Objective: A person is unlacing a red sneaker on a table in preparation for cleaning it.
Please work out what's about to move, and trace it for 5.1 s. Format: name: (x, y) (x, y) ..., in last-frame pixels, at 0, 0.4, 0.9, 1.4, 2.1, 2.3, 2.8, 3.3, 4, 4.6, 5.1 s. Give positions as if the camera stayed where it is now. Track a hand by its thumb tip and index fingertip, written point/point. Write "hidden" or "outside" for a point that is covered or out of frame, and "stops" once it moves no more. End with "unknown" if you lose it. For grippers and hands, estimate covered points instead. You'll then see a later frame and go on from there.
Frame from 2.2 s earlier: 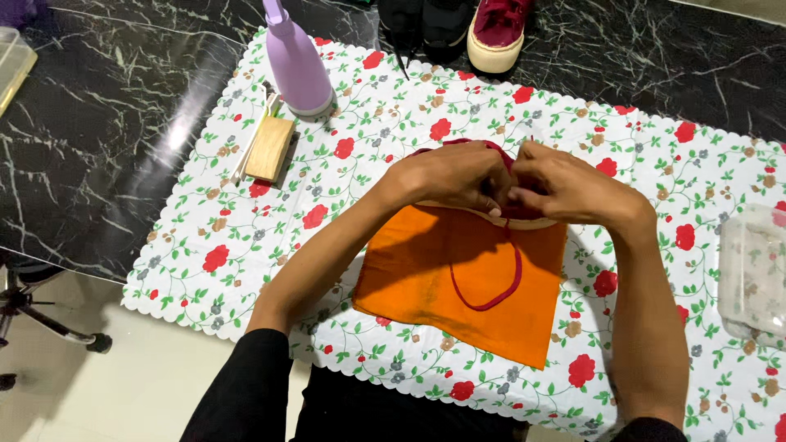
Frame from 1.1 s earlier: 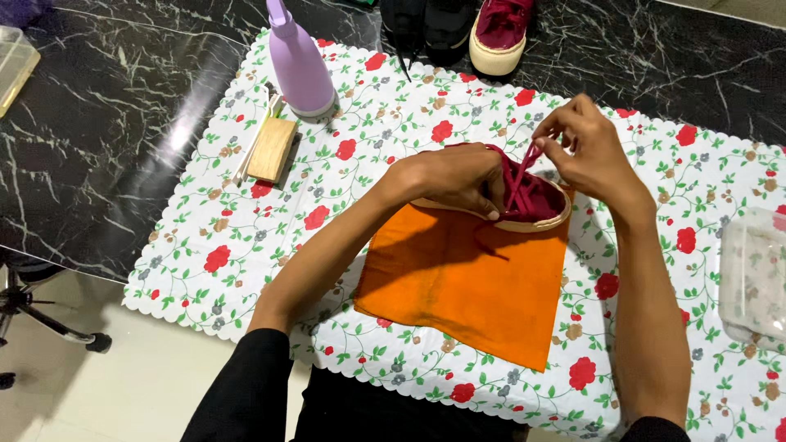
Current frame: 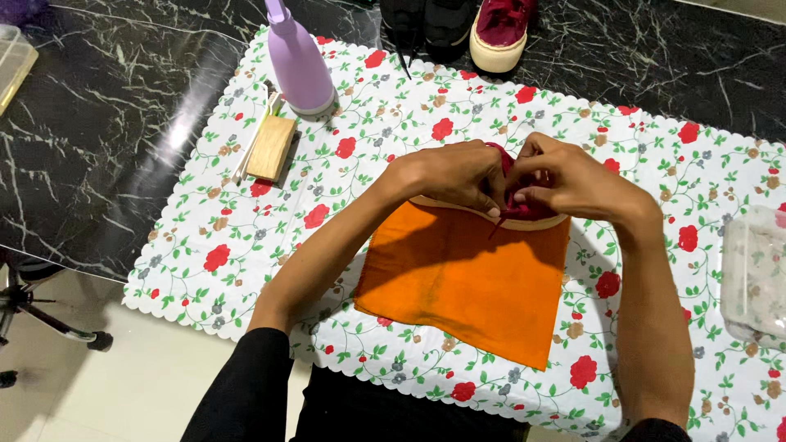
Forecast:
red shoelace: (508, 201) (527, 158) (528, 151) (499, 148) (515, 147) (506, 225) (507, 225) (509, 221) (517, 210) (513, 218) (515, 207)
left hand: (488, 212)/(488, 218) (495, 213)/(494, 214) (518, 121)/(511, 125) (488, 155)/(497, 152) (446, 196)/(456, 183) (446, 260)/(458, 246) (500, 212)/(500, 199) (512, 171)/(510, 158) (506, 175)/(516, 169) (513, 165)/(521, 151) (517, 163)/(516, 151)
right hand: (526, 193)/(505, 189) (536, 138)/(538, 130) (529, 129)/(525, 96) (493, 157)/(499, 150) (519, 214)/(507, 218) (516, 209)/(499, 218) (533, 197)/(514, 192) (525, 178)/(540, 183) (527, 172)/(524, 177) (522, 178)/(538, 182) (523, 200)/(534, 207)

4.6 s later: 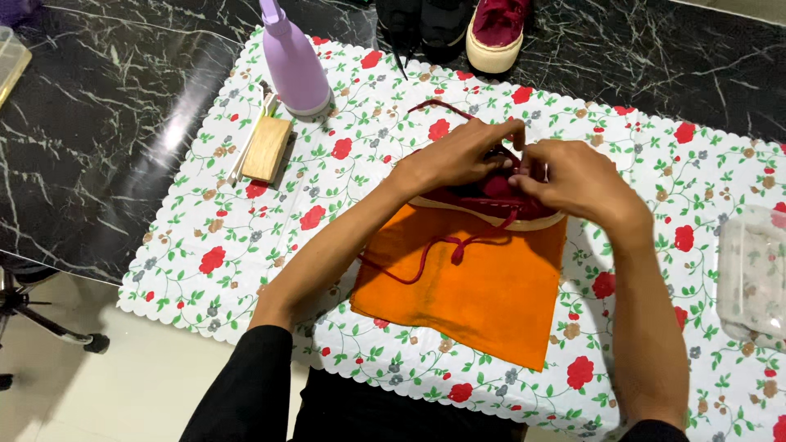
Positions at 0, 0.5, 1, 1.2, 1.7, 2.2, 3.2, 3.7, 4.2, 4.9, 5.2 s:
red shoelace: (510, 217) (512, 206) (511, 213) (512, 215) (506, 217) (494, 223) (503, 229) (515, 253) stops
left hand: (509, 165)/(517, 151) (513, 163)/(512, 151) (510, 164)/(509, 151) (509, 161)/(510, 151) (508, 160)/(509, 149) (510, 162)/(510, 151) (509, 162)/(509, 154) (522, 207)/(513, 205) (499, 218)/(499, 216) (499, 225)/(495, 217) (497, 222)/(498, 223)
right hand: (518, 178)/(535, 182) (520, 200)/(530, 206) (520, 193)/(533, 203) (535, 188)/(545, 211) (521, 174)/(515, 176) (519, 189)/(516, 167) (566, 223)/(571, 234) (561, 247)/(550, 258) (524, 205)/(513, 206) (532, 185)/(519, 171) (530, 176)/(527, 174)

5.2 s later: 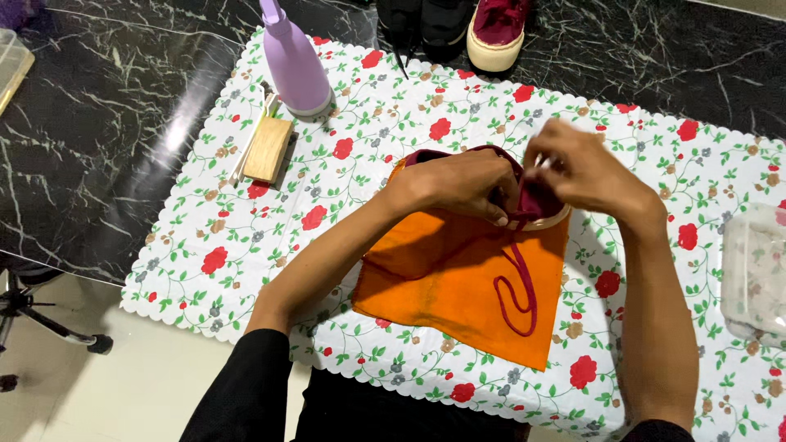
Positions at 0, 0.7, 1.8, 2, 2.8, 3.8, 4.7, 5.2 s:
left hand: (500, 222)/(501, 224) (502, 222)/(501, 219) (502, 225)/(492, 215) (509, 226)/(494, 218) (499, 215)/(469, 211) (524, 170)/(520, 172) (503, 146)/(493, 156) (509, 144)/(500, 152)
right hand: (533, 176)/(530, 174) (529, 193)/(524, 190) (549, 149)/(537, 150) (537, 166)/(527, 143) (538, 142)/(538, 140) (540, 181)/(546, 197) (505, 172)/(523, 181) (534, 178)/(530, 187)

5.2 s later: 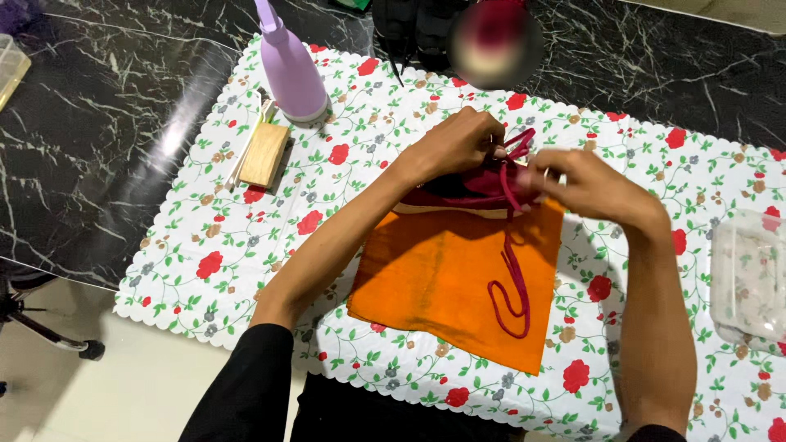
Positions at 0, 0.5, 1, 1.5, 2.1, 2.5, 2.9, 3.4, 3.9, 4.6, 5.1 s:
red shoelace: (508, 246) (512, 246) (510, 245) (509, 247) (509, 246) (507, 246) (513, 255) (512, 256) (512, 261) (514, 248) (506, 252)
left hand: (502, 148)/(493, 156) (498, 144)/(494, 153) (499, 148)/(492, 155) (499, 150)/(495, 154) (499, 148)/(494, 153) (502, 147)/(495, 155) (505, 151)/(497, 158) (504, 149)/(497, 154) (505, 152)/(497, 155) (533, 156)/(529, 153) (462, 238)/(454, 232)
right hand: (526, 181)/(522, 190) (514, 187)/(517, 197) (503, 171)/(518, 180) (506, 179)/(521, 178) (508, 163)/(523, 180) (505, 184)/(515, 187) (526, 169)/(530, 189) (515, 188)/(530, 194) (552, 238)/(553, 244) (553, 144)/(539, 137) (515, 193)/(521, 200)

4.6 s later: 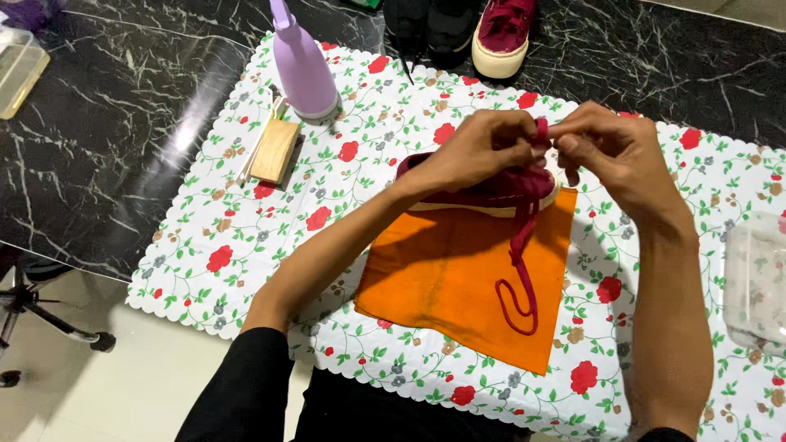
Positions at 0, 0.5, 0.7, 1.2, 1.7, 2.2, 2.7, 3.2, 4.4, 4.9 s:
red shoelace: (519, 246) (511, 250) (509, 251) (520, 237) (519, 238) (517, 217) (524, 187) (513, 204) (540, 164) (510, 236)
left hand: (540, 153)/(536, 150) (467, 235)/(459, 229) (513, 193)/(501, 169) (515, 191)/(510, 189) (515, 198)/(509, 190) (509, 195)/(503, 195) (507, 195)/(501, 196) (514, 196)/(511, 190) (505, 203)/(510, 191) (467, 212)/(485, 154)
right hand: (560, 141)/(546, 134) (521, 191)/(527, 198) (524, 186)/(524, 195) (571, 128)/(572, 135) (528, 187)/(523, 182) (563, 146)/(554, 122) (562, 131)/(561, 132) (531, 186)/(527, 186) (555, 144)/(554, 142) (559, 236)/(537, 220)

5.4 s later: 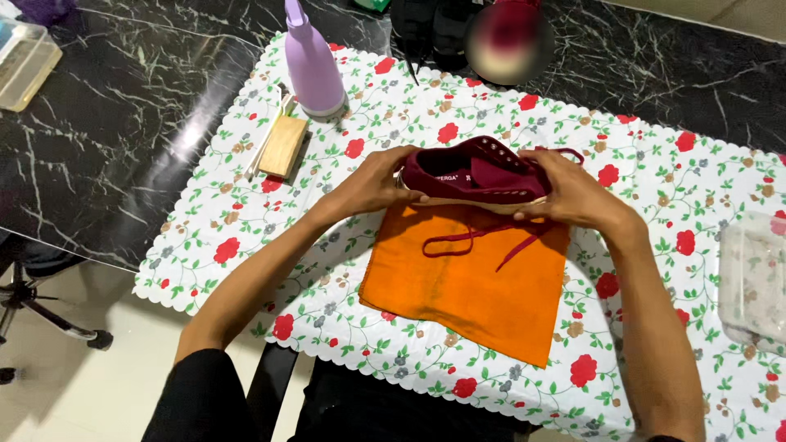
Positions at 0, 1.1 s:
red sneaker with cream sole: (473, 176) (505, 98)
left hand: (429, 199)/(433, 159) (455, 101)/(456, 65)
right hand: (513, 218)/(518, 155) (543, 132)/(574, 95)

